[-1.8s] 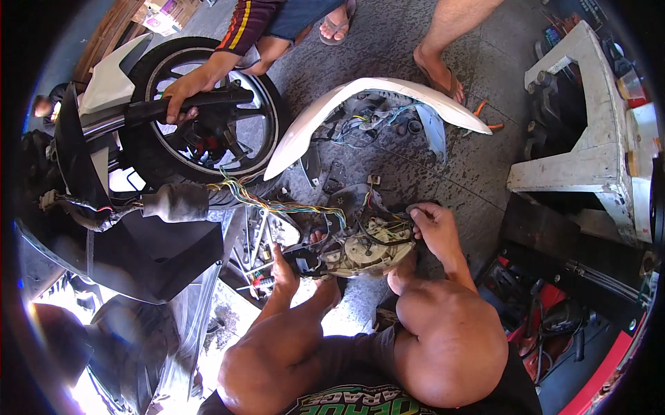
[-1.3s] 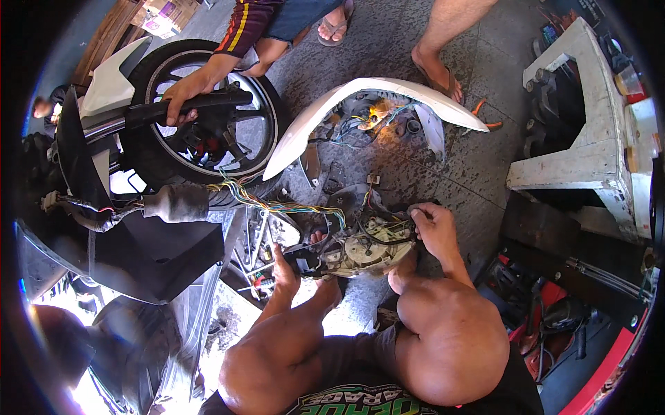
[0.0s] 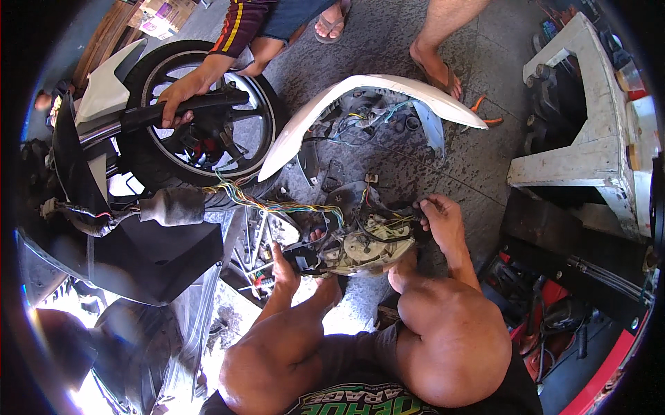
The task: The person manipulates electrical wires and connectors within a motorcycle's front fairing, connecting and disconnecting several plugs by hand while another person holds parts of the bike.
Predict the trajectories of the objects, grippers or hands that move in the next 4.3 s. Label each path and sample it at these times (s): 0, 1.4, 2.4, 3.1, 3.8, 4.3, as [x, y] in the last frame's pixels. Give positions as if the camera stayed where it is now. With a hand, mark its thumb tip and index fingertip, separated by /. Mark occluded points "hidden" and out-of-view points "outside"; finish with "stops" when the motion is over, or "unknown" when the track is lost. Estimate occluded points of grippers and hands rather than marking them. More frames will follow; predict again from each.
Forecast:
right hand: [425, 202]/[418, 203] [417, 206]/[416, 199] [421, 200]/[417, 205] [427, 199]/[423, 199] [443, 192]/[437, 191] [440, 192]/[434, 190]

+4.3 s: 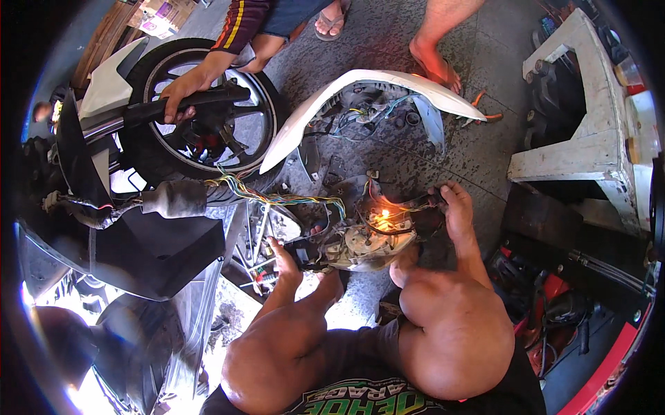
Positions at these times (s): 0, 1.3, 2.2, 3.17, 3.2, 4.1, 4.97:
left hand: [266, 240]/[291, 237] [269, 238]/[292, 235] [271, 239]/[299, 236] [270, 236]/[289, 241] [269, 235]/[288, 240] [276, 228]/[285, 231] [294, 240]/[292, 236]
right hand: [443, 187]/[437, 186] [434, 210]/[427, 203] [431, 219]/[425, 209] [363, 110]/[365, 126] [363, 109]/[365, 125] [374, 111]/[374, 115] [369, 103]/[372, 99]

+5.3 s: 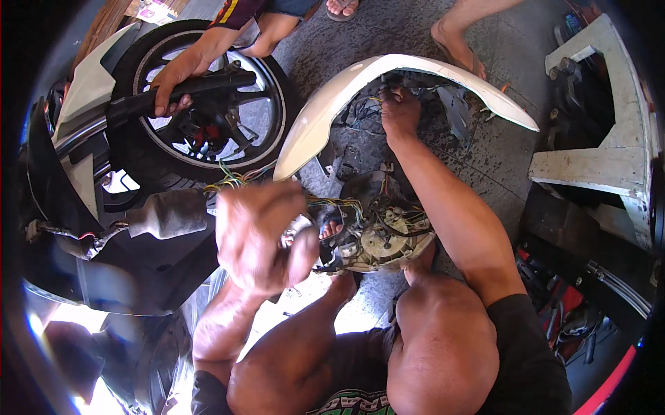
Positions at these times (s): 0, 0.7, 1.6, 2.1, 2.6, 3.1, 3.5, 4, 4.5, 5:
left hand: [314, 217]/[299, 197] [309, 153]/[307, 118] [302, 167]/[308, 117] [304, 168]/[312, 117] [303, 225]/[294, 205] [333, 243]/[332, 236] [388, 257]/[377, 218] [394, 275]/[381, 234] [395, 273]/[383, 231] [396, 272]/[385, 225]
right hand: [382, 90]/[383, 85] [386, 75]/[383, 72] [397, 71]/[393, 63] [383, 70]/[386, 69] [411, 114]/[407, 114] [409, 207]/[408, 200] [402, 212]/[411, 208] [398, 210]/[400, 204] stops

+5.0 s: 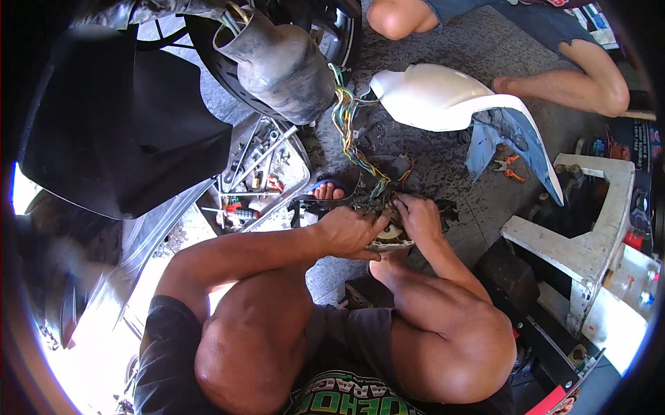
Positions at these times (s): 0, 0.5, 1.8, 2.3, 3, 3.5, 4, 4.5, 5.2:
speedometer housing with black cover: [384, 224] [387, 223] [384, 219] [393, 238] stops
multicolored wiring harness: [346, 135] [346, 135] [346, 135] [329, 105] [319, 111] [287, 108] [307, 115] [304, 106] [298, 92]
left hand: [376, 258]/[385, 211] [373, 257]/[386, 212] [350, 226]/[355, 206] [353, 106]/[337, 95] [382, 110]/[369, 124] [347, 116]/[349, 119] [372, 113]/[355, 102] [361, 113]/[351, 110] [348, 105]/[354, 106]
right hand: [397, 201]/[398, 197] [410, 216]/[400, 198] [394, 185]/[392, 172] [394, 126]/[389, 123] [387, 110]/[380, 113] [366, 109]/[356, 117] [364, 112]/[352, 117] [365, 107]/[361, 119] [371, 98]/[370, 109]

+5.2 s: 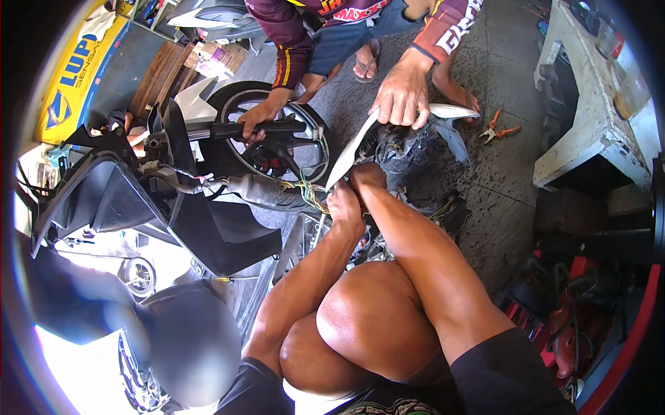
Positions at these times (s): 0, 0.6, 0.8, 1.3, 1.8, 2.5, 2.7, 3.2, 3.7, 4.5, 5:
speedometer housing with black cover: [376, 247] [376, 247] [376, 247] [403, 243] [362, 245] [250, 322] [280, 347] [298, 337] [293, 348] [281, 347] [302, 341]
multicolored wiring harness: [311, 195] [302, 202] [294, 204] [258, 269] stops
black relay with plug: hidden hidden hidden hidden hidden hidden hidden [313, 234] [312, 235] [268, 276] [317, 351]
left hand: [341, 184]/[348, 182] [333, 181]/[340, 197] [322, 207]/[331, 202] [367, 255]/[357, 247] [315, 263]/[316, 263] [225, 316]/[231, 309] [247, 339]/[244, 330] [267, 334]/[260, 330] [265, 340]/[259, 338] [265, 355]/[253, 349] [306, 349]/[292, 334]
right hand: [352, 171]/[359, 178] [388, 163]/[383, 176] [410, 172]/[413, 185] [453, 204]/[459, 203] [423, 198]/[434, 212] [376, 195]/[391, 199] [405, 272]/[410, 251] [373, 262]/[373, 232] [295, 240]/[313, 229] [270, 311]/[264, 228] [325, 374]/[302, 321]

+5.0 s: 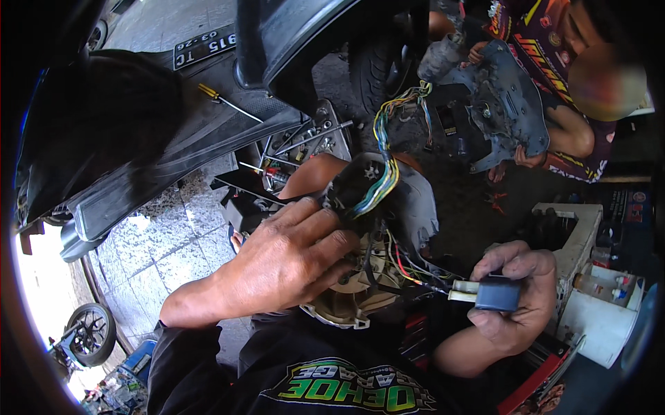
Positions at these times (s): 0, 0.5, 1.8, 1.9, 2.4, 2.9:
speedometer housing with black cover: [369, 259] [371, 258] [374, 223] [370, 222] [377, 224] [384, 225]
black relay with plug: [497, 295] [353, 374] hidden hidden hidden hidden
left hand: [343, 267]/[348, 241] [320, 334]/[364, 295] [424, 301]/[442, 269] [430, 288]/[442, 254] [440, 292]/[448, 263] [433, 302]/[441, 284]
right hand: [469, 320]/[512, 264] [354, 383]/[368, 359] [449, 268]/[467, 258] [443, 272]/[462, 263] [449, 291]/[471, 266] [442, 303]/[455, 282]

